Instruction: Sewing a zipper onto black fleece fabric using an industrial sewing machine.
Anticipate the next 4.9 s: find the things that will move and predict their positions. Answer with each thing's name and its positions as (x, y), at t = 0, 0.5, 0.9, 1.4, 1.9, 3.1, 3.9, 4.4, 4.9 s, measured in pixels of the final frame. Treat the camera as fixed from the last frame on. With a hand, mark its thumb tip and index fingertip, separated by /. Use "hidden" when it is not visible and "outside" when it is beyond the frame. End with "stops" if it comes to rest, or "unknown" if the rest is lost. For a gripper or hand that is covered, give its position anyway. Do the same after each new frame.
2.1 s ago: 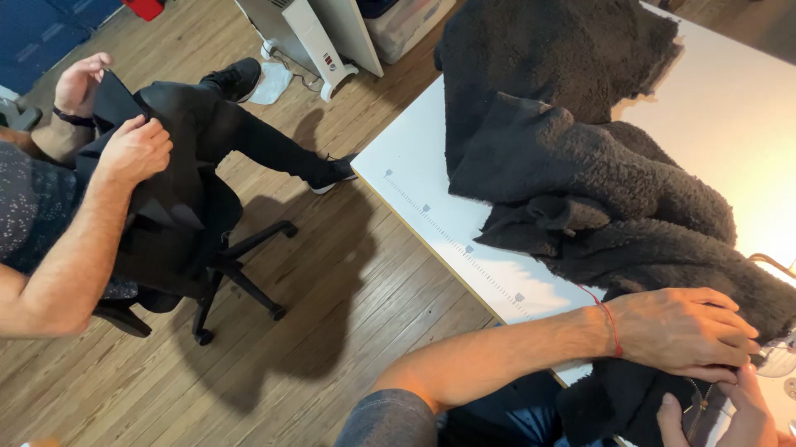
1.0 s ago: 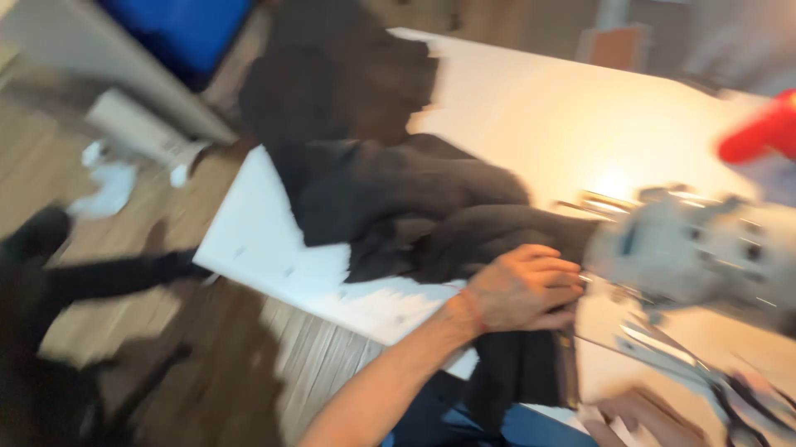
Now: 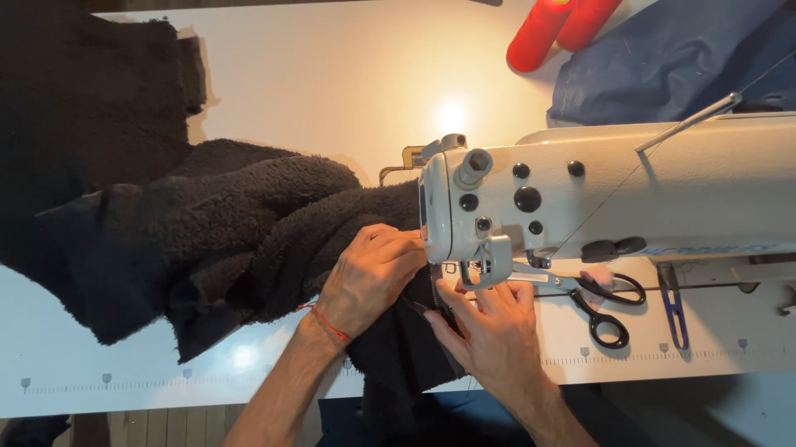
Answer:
black fleece garment with zipper: (211, 230) (215, 227) (220, 222) (225, 220) (226, 223) (222, 227) (221, 227) (207, 235) (194, 236)
left hand: (415, 265)/(424, 252) (418, 269)/(427, 256) (419, 278)/(424, 259) (419, 273)/(426, 243) (417, 272)/(423, 239) (416, 266)/(420, 241) (417, 265)/(419, 238) stops
right hand: (433, 318)/(441, 283) (423, 315)/(438, 263) (424, 311)/(440, 250) (423, 310)/(441, 257) (430, 327)/(444, 272) (434, 319)/(447, 270) (697, 306)/(753, 280) unknown

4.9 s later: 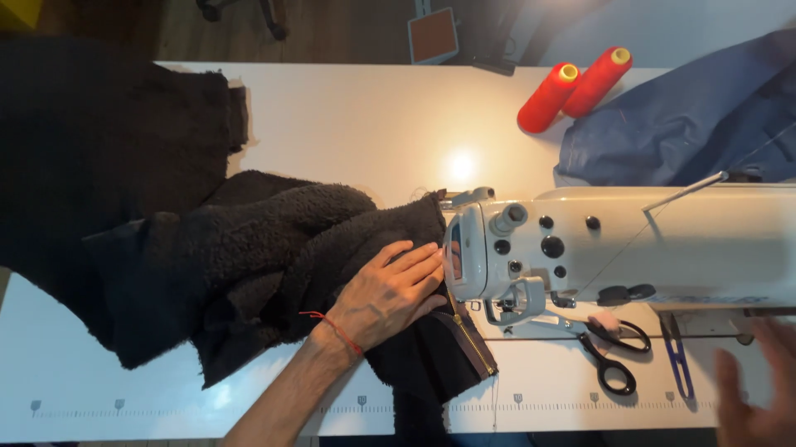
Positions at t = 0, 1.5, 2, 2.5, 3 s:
black fleece garment with zipper: (230, 248) (227, 250) (210, 253) (211, 250) (196, 251)
left hand: (438, 299)/(440, 264) (454, 304)/(440, 250) (452, 314)/(440, 255) (452, 312)/(437, 254) (434, 311)/(422, 248)

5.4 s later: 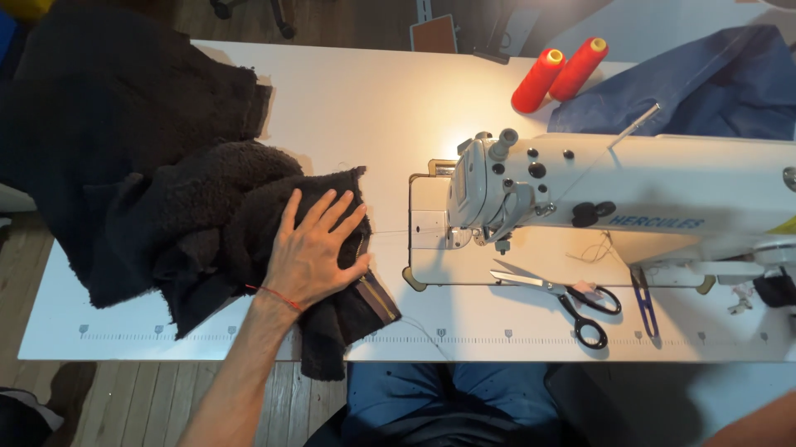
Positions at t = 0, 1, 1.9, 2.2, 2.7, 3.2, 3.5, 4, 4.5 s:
black-handled scissors: (562, 296) (448, 359) (392, 269) (391, 254) (398, 256) (412, 255) (431, 278) (550, 301) (573, 268)
left hand: (370, 258)/(364, 209) (360, 239)/(350, 234) (361, 184)/(341, 164) (366, 193)/(361, 191) (379, 212)/(381, 214) (387, 213)/(387, 220) (388, 209)/(387, 207) (365, 169)/(370, 164) (349, 236)/(355, 207)

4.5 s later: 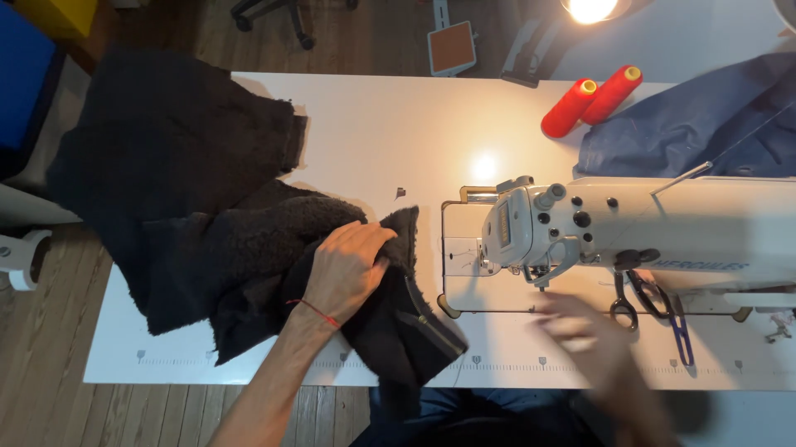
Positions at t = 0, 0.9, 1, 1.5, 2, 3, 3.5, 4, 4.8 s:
black fleece garment with zipper: (236, 230) (205, 266) (211, 266) (205, 269) (196, 270) (195, 258) (198, 268) (194, 263) (264, 275)
left hand: (384, 262)/(391, 234) (368, 268)/(373, 255) (374, 276)/(378, 257) (335, 292)/(330, 288) (342, 304)/(338, 278) (337, 309)/(333, 285) (336, 290)/(320, 272) (331, 362)/(320, 332) (394, 402)/(393, 386)
right hand: (529, 329)/(541, 291) (407, 324)/(376, 286) (414, 298)/(381, 278) (407, 294)/(374, 289) (382, 304)/(365, 274) (417, 328)/(412, 317) (398, 334)/(391, 320) (390, 338)/(397, 317) (440, 374)/(442, 366)

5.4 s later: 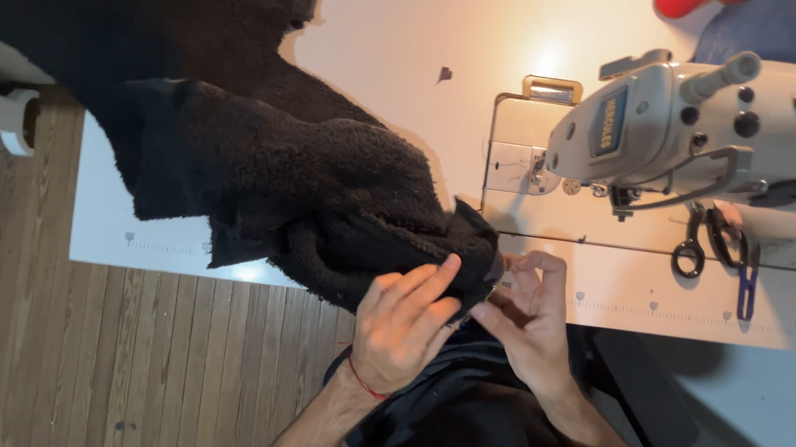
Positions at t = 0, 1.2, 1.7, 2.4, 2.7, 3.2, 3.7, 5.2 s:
black fleece garment with zipper: (274, 155) (257, 151) (261, 145) (260, 150) (254, 153) (254, 151) (256, 143) (222, 135)
left hand: (459, 317)/(450, 301) (470, 274)/(468, 255) (465, 282)/(463, 245) (460, 251)/(458, 232) (450, 229)/(450, 214) (467, 245)/(468, 224) (467, 252)/(469, 232) (334, 245)/(336, 226)
right hand: (480, 309)/(514, 262) (482, 282)/(512, 239) (473, 271)/(486, 235) (473, 263)/(489, 214) (470, 277)/(473, 257) (486, 242)/(484, 235) (491, 248)/(506, 218) (428, 265)/(445, 208)

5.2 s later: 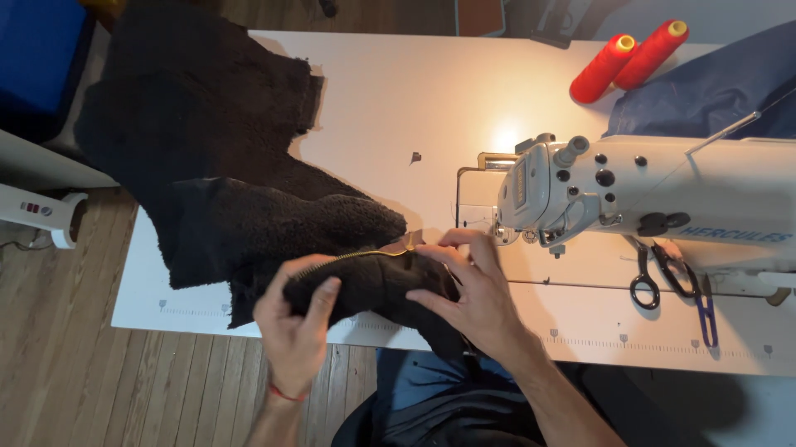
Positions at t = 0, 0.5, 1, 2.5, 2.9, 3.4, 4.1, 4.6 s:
black fleece garment with zipper: (255, 199) (235, 193) (229, 205) (249, 218) (243, 212) (249, 215) (256, 213) (247, 216)
left hand: (334, 281)/(336, 266) (281, 223)/(291, 217) (274, 222)/(275, 219) (333, 302)/(322, 293) (357, 323)/(354, 307) (386, 334)/(380, 314) (286, 331)/(291, 341) (367, 315)/(365, 291)
right hand: (412, 300)/(423, 251) (378, 319)/(361, 270) (387, 322)/(373, 316) (401, 329)/(394, 311) (398, 329)/(390, 308) (400, 323)/(390, 306) (406, 311)/(398, 301) (397, 318)/(388, 301)

